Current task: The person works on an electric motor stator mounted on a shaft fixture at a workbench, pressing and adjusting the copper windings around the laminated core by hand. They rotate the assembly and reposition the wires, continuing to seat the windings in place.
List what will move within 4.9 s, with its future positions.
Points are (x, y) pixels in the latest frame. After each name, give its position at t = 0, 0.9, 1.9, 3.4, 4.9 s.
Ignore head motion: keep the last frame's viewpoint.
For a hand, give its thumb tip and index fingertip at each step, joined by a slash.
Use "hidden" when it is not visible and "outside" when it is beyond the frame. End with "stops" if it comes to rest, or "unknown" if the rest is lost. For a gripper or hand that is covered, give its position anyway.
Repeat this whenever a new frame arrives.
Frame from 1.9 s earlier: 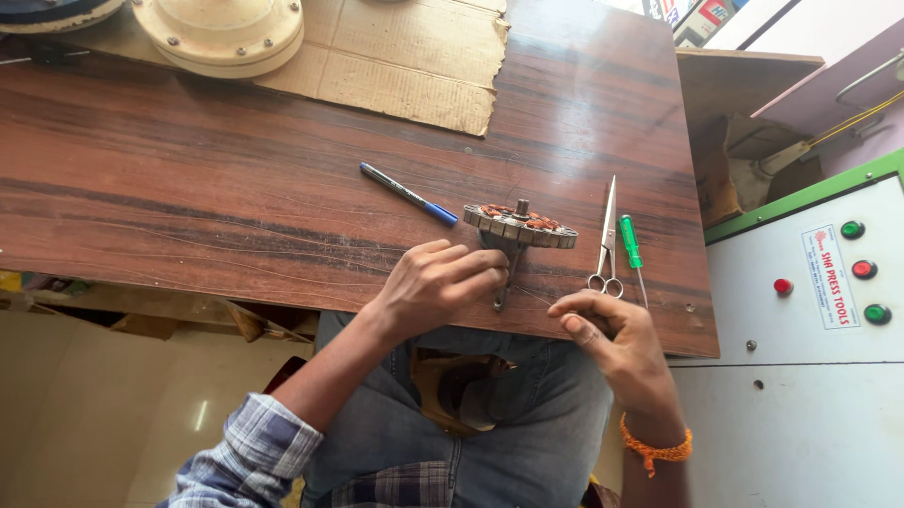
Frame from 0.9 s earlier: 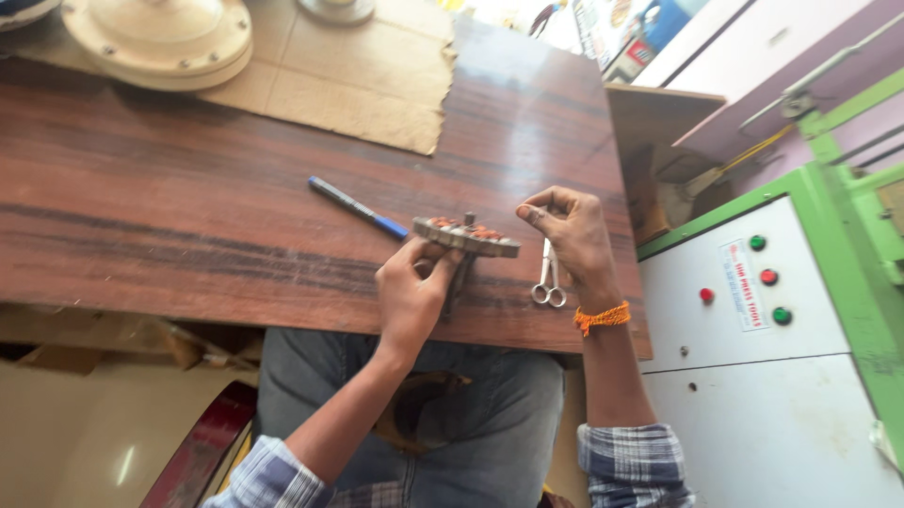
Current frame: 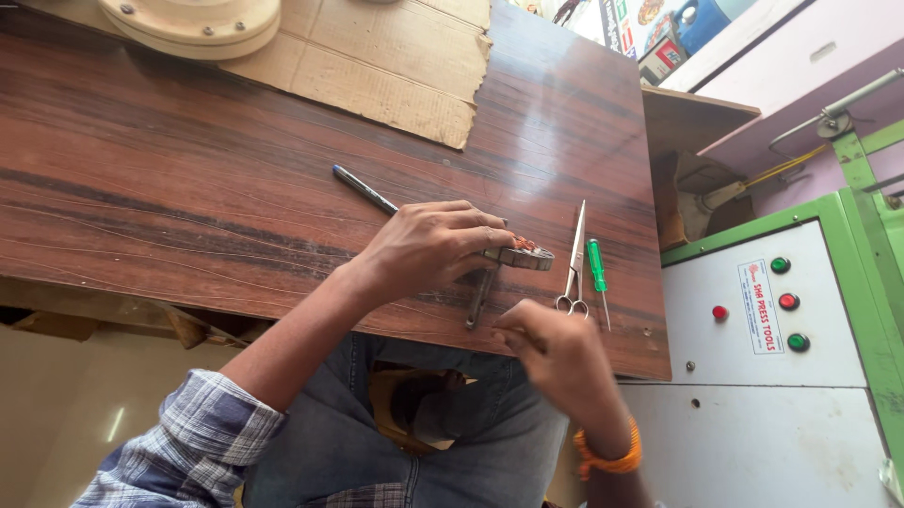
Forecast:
motor stator with copper windings on shaft: (506, 250) (494, 254) (488, 245) (492, 244) (501, 247)
left hand: (491, 267)/(511, 236) (472, 268)/(498, 244) (463, 299)/(492, 287) (473, 274)/(473, 278) (469, 271)/(510, 263)
right hand: (504, 328)/(505, 322) (510, 309)/(504, 309) (498, 339)/(501, 334) (508, 201)/(511, 197) (483, 322)/(481, 313)

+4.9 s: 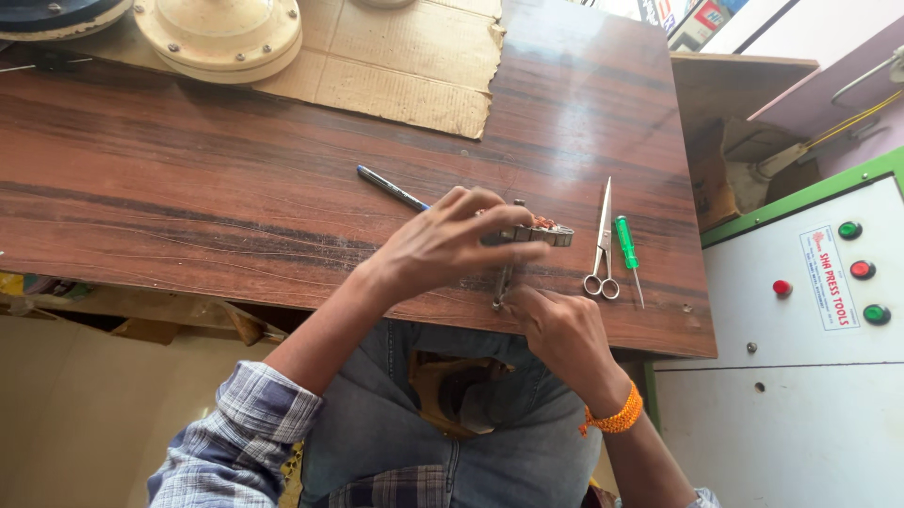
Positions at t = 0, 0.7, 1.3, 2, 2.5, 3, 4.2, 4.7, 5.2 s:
motor stator with copper windings on shaft: (525, 231) (506, 221) (518, 224) (529, 233) (526, 230) (513, 229) (506, 229) (506, 229) (513, 226)
left hand: (496, 257)/(535, 246) (500, 249)/(497, 259) (513, 246)/(502, 238) (511, 247)/(528, 216) (497, 235)/(543, 217) (486, 251)/(509, 197) (427, 266)/(426, 254) (455, 287)/(470, 271) (496, 285)/(499, 275)
right hand: (514, 308)/(511, 299) (516, 199)/(517, 195) (563, 198)/(568, 196) (531, 290)/(533, 284) (516, 292)/(510, 285) (507, 298)/(502, 294) (505, 314)/(498, 307) (508, 315)/(502, 307) (533, 309)/(527, 298)

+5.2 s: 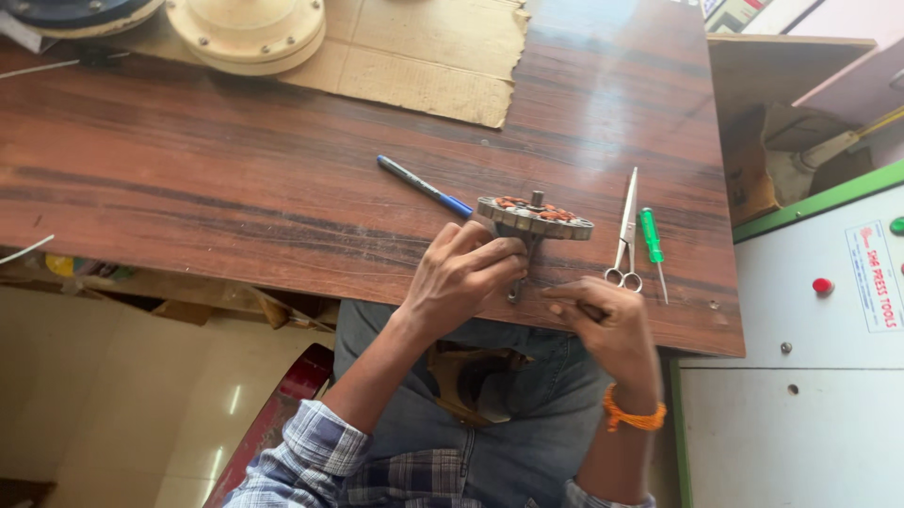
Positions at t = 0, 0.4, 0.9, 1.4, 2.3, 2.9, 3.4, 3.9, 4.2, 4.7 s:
motor stator with copper windings on shaft: (534, 217) (520, 215) (535, 216) (534, 219) (542, 219) (514, 212) (530, 214) (536, 215) (543, 220) (546, 222)
left hand: (515, 277)/(518, 266) (519, 249)/(513, 248) (524, 233)/(517, 227) (518, 238)/(543, 189) (509, 259)/(542, 242) (520, 248)/(518, 242) (521, 239)/(520, 241) (525, 236)/(518, 226) (527, 235)/(553, 175) (527, 233)/(550, 200)
right hand: (552, 302)/(547, 290) (542, 210)/(548, 205) (577, 178)/(580, 174) (591, 221)/(588, 221) (530, 282)/(522, 275) (531, 201)/(536, 195) (547, 187)/(542, 179) (588, 185)/(591, 184) (616, 198)/(616, 199) (536, 287)/(538, 279)

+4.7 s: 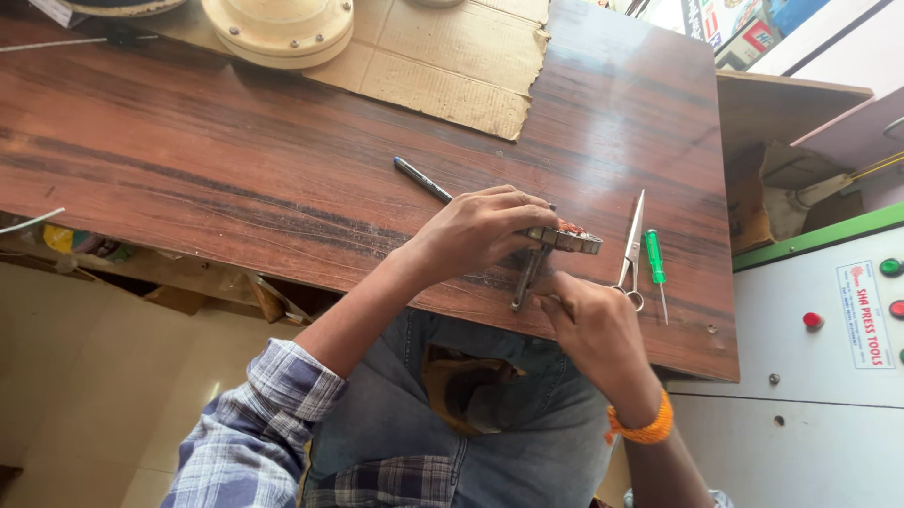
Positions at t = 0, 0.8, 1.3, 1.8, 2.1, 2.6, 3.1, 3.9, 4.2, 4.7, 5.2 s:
motor stator with copper windings on shaft: (555, 236) (527, 222) (550, 224) (556, 234) (558, 235) (557, 232) (556, 233) (548, 225) (534, 223) (550, 228) (555, 236)
left hand: (535, 245)/(561, 214) (527, 256)/(525, 256) (537, 237)/(530, 237) (540, 245)/(571, 198) (541, 244)/(561, 215) (543, 246)/(568, 185) (541, 244)/(561, 187) (533, 273)/(529, 261) (530, 251)/(530, 245) (536, 242)/(529, 235) (535, 243)/(565, 206)
right hand: (540, 299)/(542, 291) (548, 218)/(555, 212) (590, 200)/(594, 196) (616, 239)/(614, 237) (567, 283)/(565, 276) (569, 273)/(573, 269) (541, 289)/(538, 282) (565, 272)/(572, 271) (546, 207)/(550, 202) (588, 203)/(594, 196) (600, 243)/(600, 241)

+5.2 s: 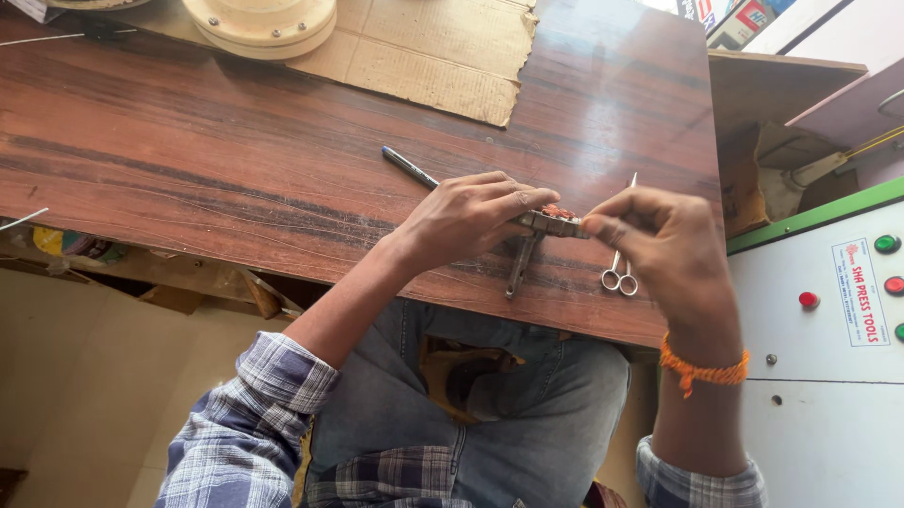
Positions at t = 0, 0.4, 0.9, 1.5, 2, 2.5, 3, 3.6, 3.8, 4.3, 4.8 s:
motor stator with copper windings on shaft: (547, 222) (552, 221) (543, 213) (539, 213) (544, 215) (544, 221) (555, 223) (526, 212) (535, 213) (549, 221) (542, 223)
left hand: (527, 230)/(555, 191) (534, 231)/(554, 200) (530, 266)/(532, 260) (529, 242)/(524, 243) (532, 232)/(527, 214) (530, 232)/(548, 203) (524, 254)/(548, 245) (526, 242)/(525, 248) (529, 234)/(526, 243) (540, 243)/(552, 218) (529, 235)/(553, 205)
right hand: (592, 227)/(592, 226) (534, 268)/(533, 259) (564, 288)/(568, 281) (552, 192)/(551, 189) (597, 189)/(600, 190) (571, 242)/(570, 238) (537, 278)/(534, 269) (543, 191)/(549, 189) (551, 182)/(554, 177) (615, 195)/(621, 192) (558, 253)/(558, 248)

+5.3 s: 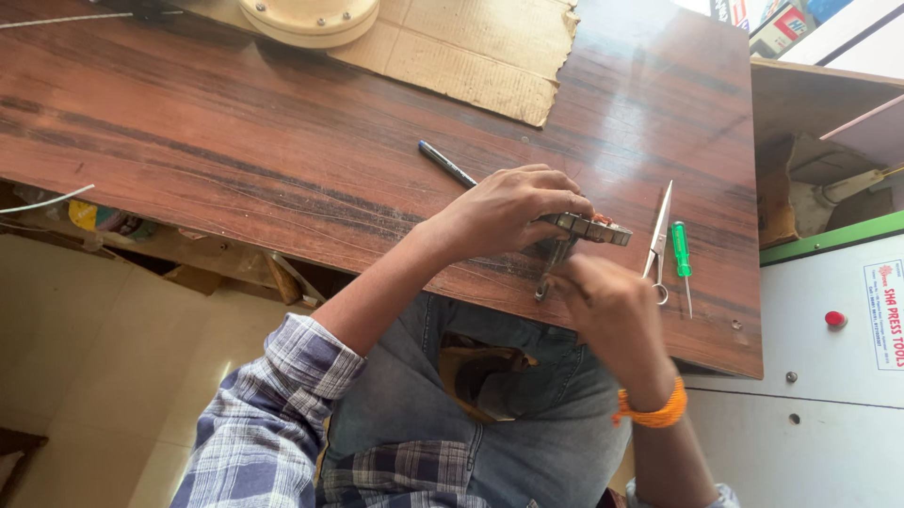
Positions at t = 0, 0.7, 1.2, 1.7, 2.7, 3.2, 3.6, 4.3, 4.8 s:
motor stator with copper windings on shaft: (582, 224) (571, 218) (561, 219) (588, 229) (586, 225) (576, 218) (557, 215) (588, 227) (580, 226)
left hand: (563, 236)/(591, 206) (550, 275)/(557, 265) (550, 242)/(547, 239) (580, 242)/(608, 206) (568, 233)/(601, 200) (553, 272)/(562, 263) (555, 246)/(554, 241) (582, 251)/(586, 224) (574, 241)/(603, 206)
right hand: (557, 276)/(560, 267) (605, 282)/(614, 278) (585, 198)/(588, 196) (642, 197)/(650, 196) (569, 281)/(576, 276) (597, 304)/(602, 299) (576, 194)/(583, 191) (643, 192)/(654, 188) (617, 249)/(616, 245)

